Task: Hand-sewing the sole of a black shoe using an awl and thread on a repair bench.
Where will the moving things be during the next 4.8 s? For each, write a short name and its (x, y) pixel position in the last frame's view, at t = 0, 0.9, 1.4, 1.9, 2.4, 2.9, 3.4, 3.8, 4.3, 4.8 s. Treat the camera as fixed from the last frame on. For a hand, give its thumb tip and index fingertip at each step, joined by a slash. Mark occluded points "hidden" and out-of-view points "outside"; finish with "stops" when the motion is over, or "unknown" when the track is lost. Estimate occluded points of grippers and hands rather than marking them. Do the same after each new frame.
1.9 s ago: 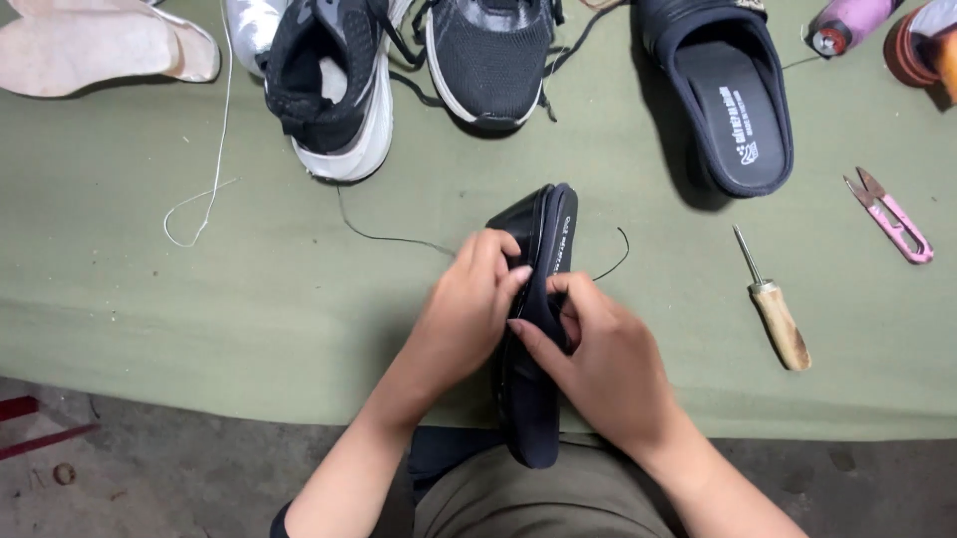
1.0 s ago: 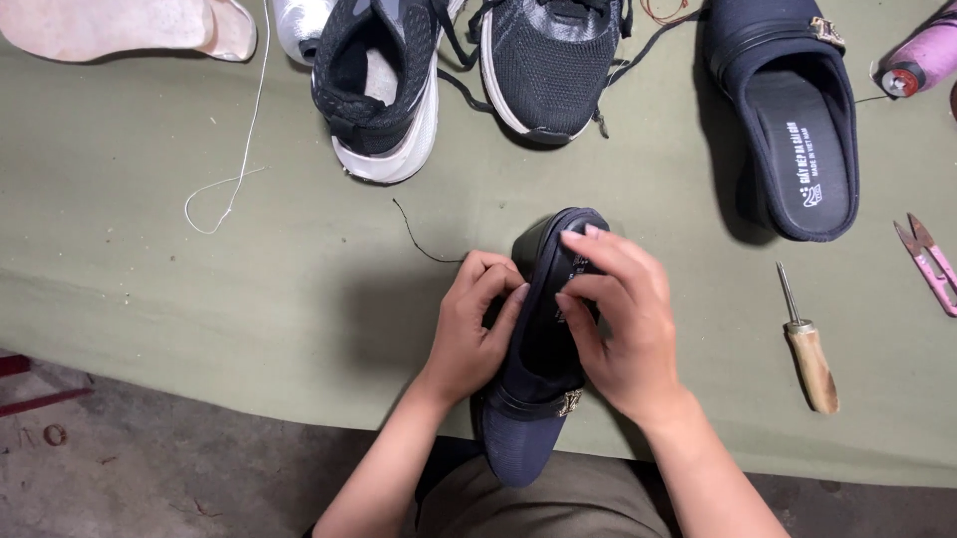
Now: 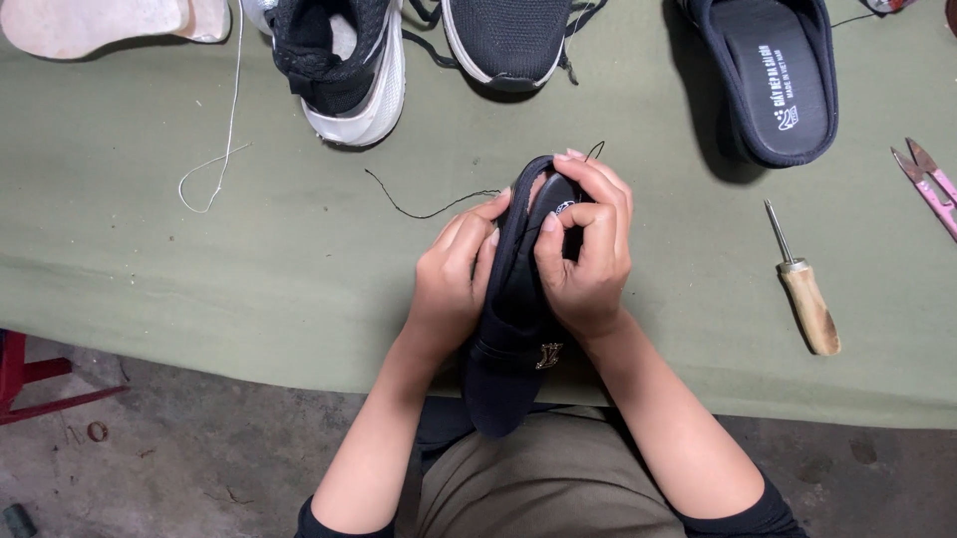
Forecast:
black wedge-heel shoe: (517, 299) (560, 301) (560, 301) (557, 308) (556, 308) (555, 313) (569, 308) (562, 304) (535, 265) (535, 264)
long black sewing thread: (471, 197) (486, 225) (483, 214) (463, 209) (460, 215) (462, 241) (499, 143) (484, 112) (571, 72) (491, 128)
left hand: (487, 228)/(494, 245) (426, 202)/(415, 233) (349, 152)/(340, 162) (526, 247)/(516, 246) (500, 260)/(487, 272) (368, 227)/(369, 249) (592, 357)/(551, 269) (585, 349)/(544, 242) (483, 313)/(527, 240) (488, 289)/(529, 238)
right hand: (553, 209)/(558, 229) (654, 206)/(664, 226) (696, 234)/(704, 233) (526, 263)/(521, 227) (537, 255)/(534, 250) (532, 252)/(540, 257) (514, 148)/(509, 179) (498, 101)/(491, 134) (577, 37)/(566, 64) (468, 70)/(475, 99)

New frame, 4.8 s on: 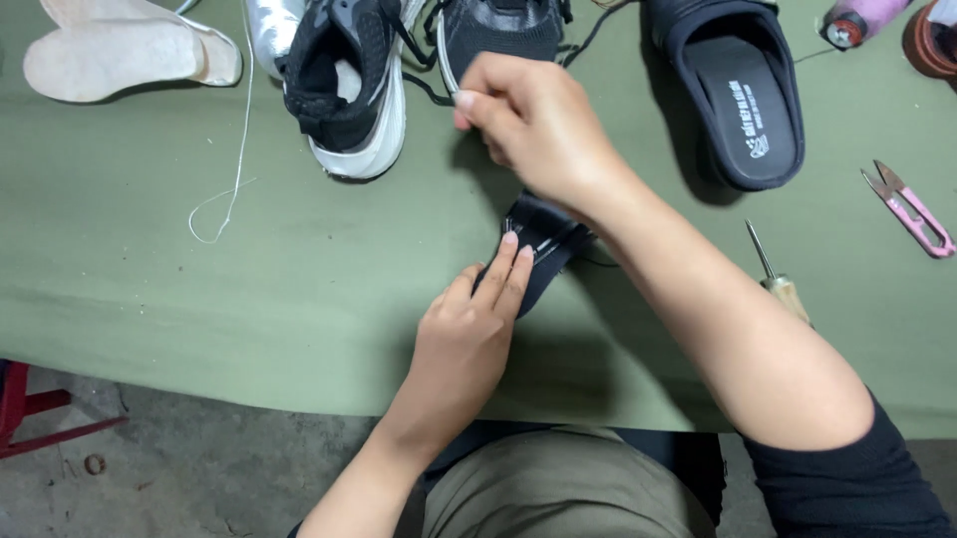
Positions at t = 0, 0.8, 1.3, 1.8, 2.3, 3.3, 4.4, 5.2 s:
black wedge-heel shoe: (531, 276) (528, 318) (535, 318) (527, 314) (523, 322) (534, 318) (539, 314) (546, 288)
long black sewing thread: (486, 149) (495, 198) (569, 258) (515, 261) (537, 188) (545, 187) (523, 172) (486, 193)
left hand: (487, 302)/(525, 252) (516, 256)/(513, 243) (527, 239)/(523, 247) (506, 280)/(489, 254) (527, 215)/(538, 252) (518, 197)/(531, 236) (505, 178)/(513, 203) (546, 314)/(529, 257)
right hand: (463, 97)/(470, 123) (607, 227)/(610, 214) (620, 256)/(596, 276) (554, 314)/(541, 323) (542, 321)/(530, 333) (564, 307)/(547, 331) (607, 224)/(619, 251) (622, 170)/(612, 199)

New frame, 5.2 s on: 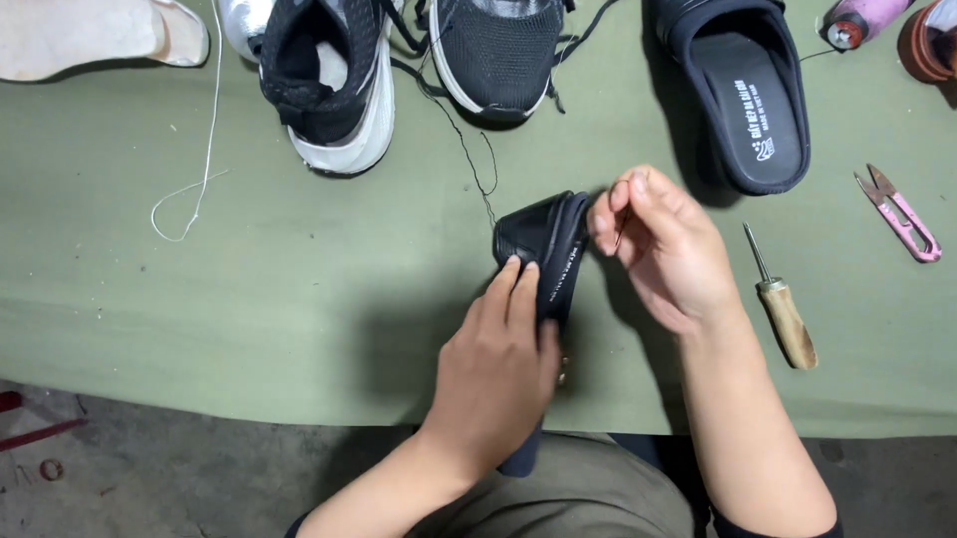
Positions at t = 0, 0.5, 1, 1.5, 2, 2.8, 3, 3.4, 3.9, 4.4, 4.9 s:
black wedge-heel shoe: (547, 299) (495, 299) (523, 301) (528, 301) (505, 316) stops
long black sewing thread: (489, 202) (481, 206) (495, 217) (495, 217) (515, 185) (544, 174) (534, 172) (563, 173) (577, 197) (566, 198) (559, 180)
left hand: (549, 327)/(531, 268) (464, 275)/(490, 248) (517, 289)/(513, 267) (543, 312)/(524, 269) (523, 197)/(524, 201) (545, 187)/(542, 183) (539, 185)/(544, 178) (537, 193)/(537, 200) (578, 210)/(587, 220) (559, 219)/(573, 223) (531, 221)/(565, 222)
right hand: (630, 180)/(619, 210) (641, 188)/(619, 218) (735, 259)/(724, 261) (761, 312)/(785, 301) (707, 269)/(722, 240) (563, 181)/(545, 155) (559, 188)/(540, 154) (621, 165)/(615, 166) (705, 263)/(673, 235) (578, 186)/(583, 198) (648, 113)/(643, 129)

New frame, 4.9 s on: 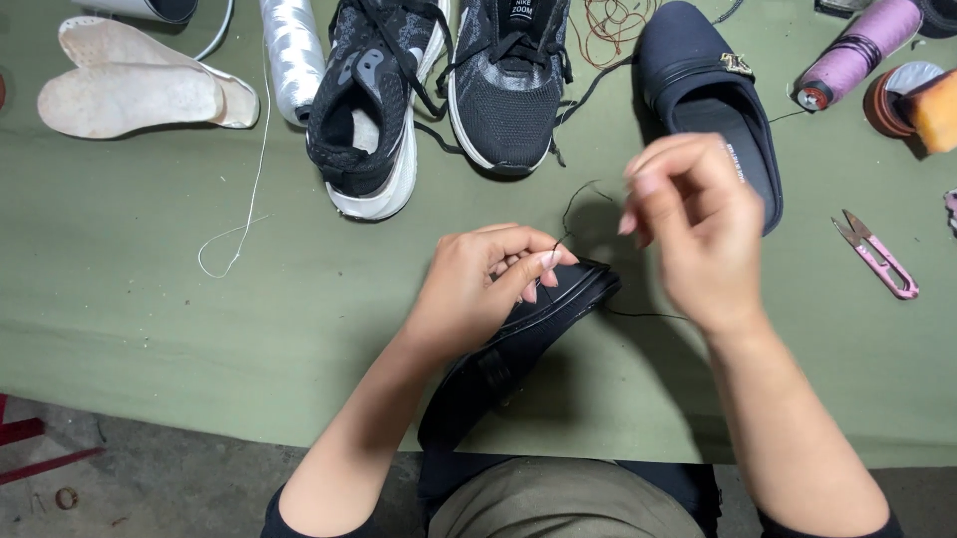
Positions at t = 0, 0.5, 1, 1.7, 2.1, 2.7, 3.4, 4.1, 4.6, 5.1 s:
long black sewing thread: (565, 227) (595, 223) (605, 208) (597, 202) (598, 238) (634, 199) (616, 182) (618, 164) (625, 134) (610, 115)
left hand: (541, 262)/(571, 263) (562, 258)/(566, 262) (577, 269)/(567, 267) (542, 268)/(540, 268) (607, 283)/(603, 296) (653, 203)/(630, 218) (628, 260)/(620, 263) (627, 240)/(616, 227) (600, 190)/(562, 191) (579, 145)/(583, 129)
right hand: (638, 176)/(636, 188) (654, 186)/(642, 224) (672, 141)/(655, 190) (649, 139)/(629, 192) (625, 165)/(602, 217) (722, 49)/(679, 94) (776, 50)/(742, 69) (776, 30)/(728, 70) outside/(719, 61) outside/(677, 42)

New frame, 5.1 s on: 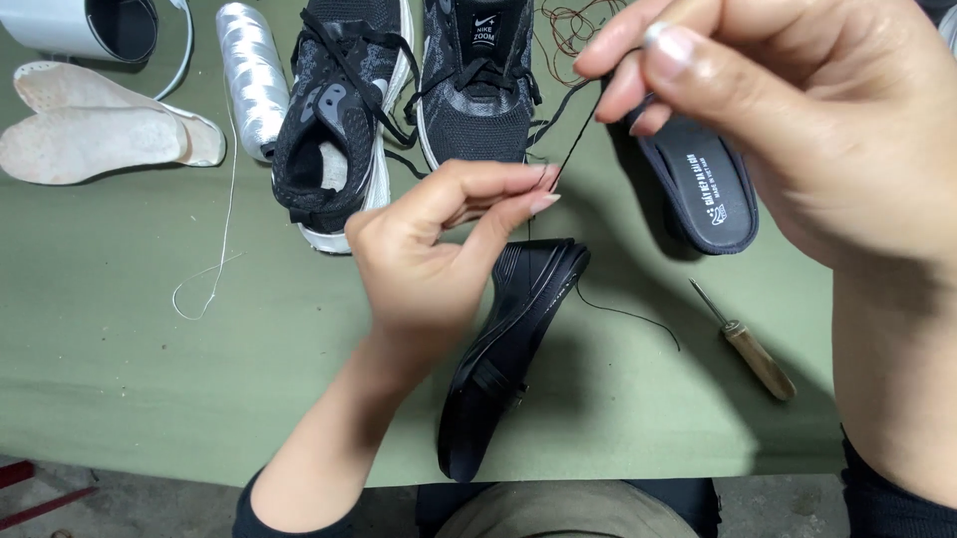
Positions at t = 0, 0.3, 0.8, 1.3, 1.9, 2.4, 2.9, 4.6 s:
black wedge-heel shoe: (504, 353) (504, 353) (504, 353) (504, 353) (537, 340) stops
long black sewing thread: (568, 157) (580, 167) (520, 196) (516, 204) (606, 221) (595, 293) (559, 241) (548, 216)
left hand: (538, 190)/(540, 175) (586, 186)/(590, 160) (529, 146)/(502, 79) (523, 167)/(444, 52) (547, 288)/(573, 292) (540, 267)/(568, 267) (548, 242)/(552, 273) (553, 183)/(551, 161)
right hand: (661, 43)/(625, 89) (643, 47)/(612, 59) (527, 233)/(510, 249) (521, 228)/(511, 250) (751, 46)/(733, 58) (788, 75)/(783, 90) (569, 262)/(572, 229) (875, 324)/(888, 280)

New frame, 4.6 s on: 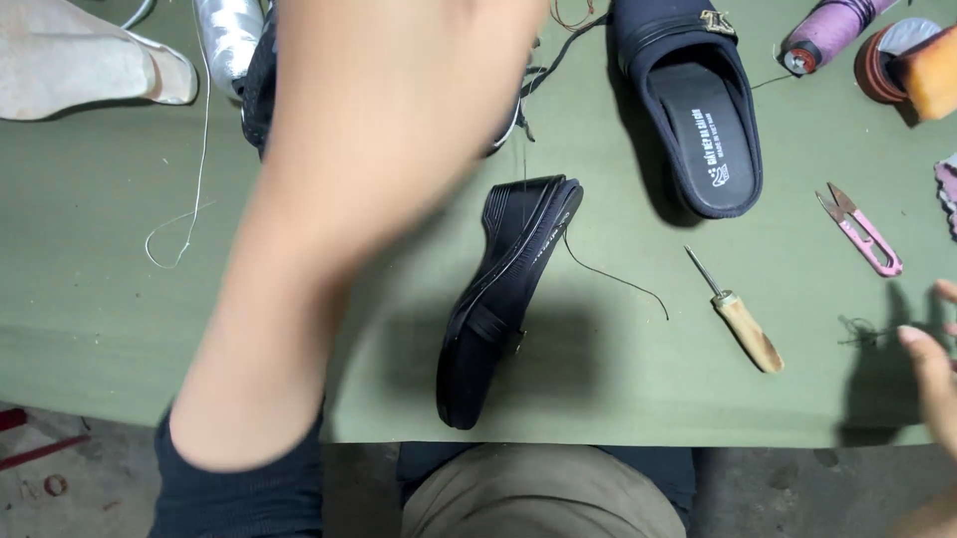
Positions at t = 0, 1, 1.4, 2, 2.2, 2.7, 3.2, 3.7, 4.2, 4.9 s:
black wedge-heel shoe: (499, 299) (463, 292) (475, 303) (481, 304) (483, 306) (483, 302) (482, 308) (478, 302) (469, 298) (493, 321)
long black sewing thread: (525, 164) (497, 171) (497, 171) (497, 171) (497, 171) (542, 313) (534, 306) (509, 201) (509, 201) (513, 192)
left hand: (529, 124)/(529, 99) (436, 275)/(446, 265) (461, 292)/(477, 276) (468, 328)/(483, 320) (479, 338)/(486, 330) (492, 278)/(492, 282) (498, 276)/(497, 274) (501, 292)/(505, 284) (538, 317)/(505, 280) (512, 237)/(518, 254)
right hand: (865, 304)/(884, 259) (521, 265)/(534, 274) (542, 279)/(552, 284) (580, 374)/(583, 379) (549, 408)/(556, 408) (553, 359)/(560, 370) (534, 330)/(541, 347) (585, 282)/(595, 287) (586, 241)/(591, 251) (594, 290)/(572, 311)

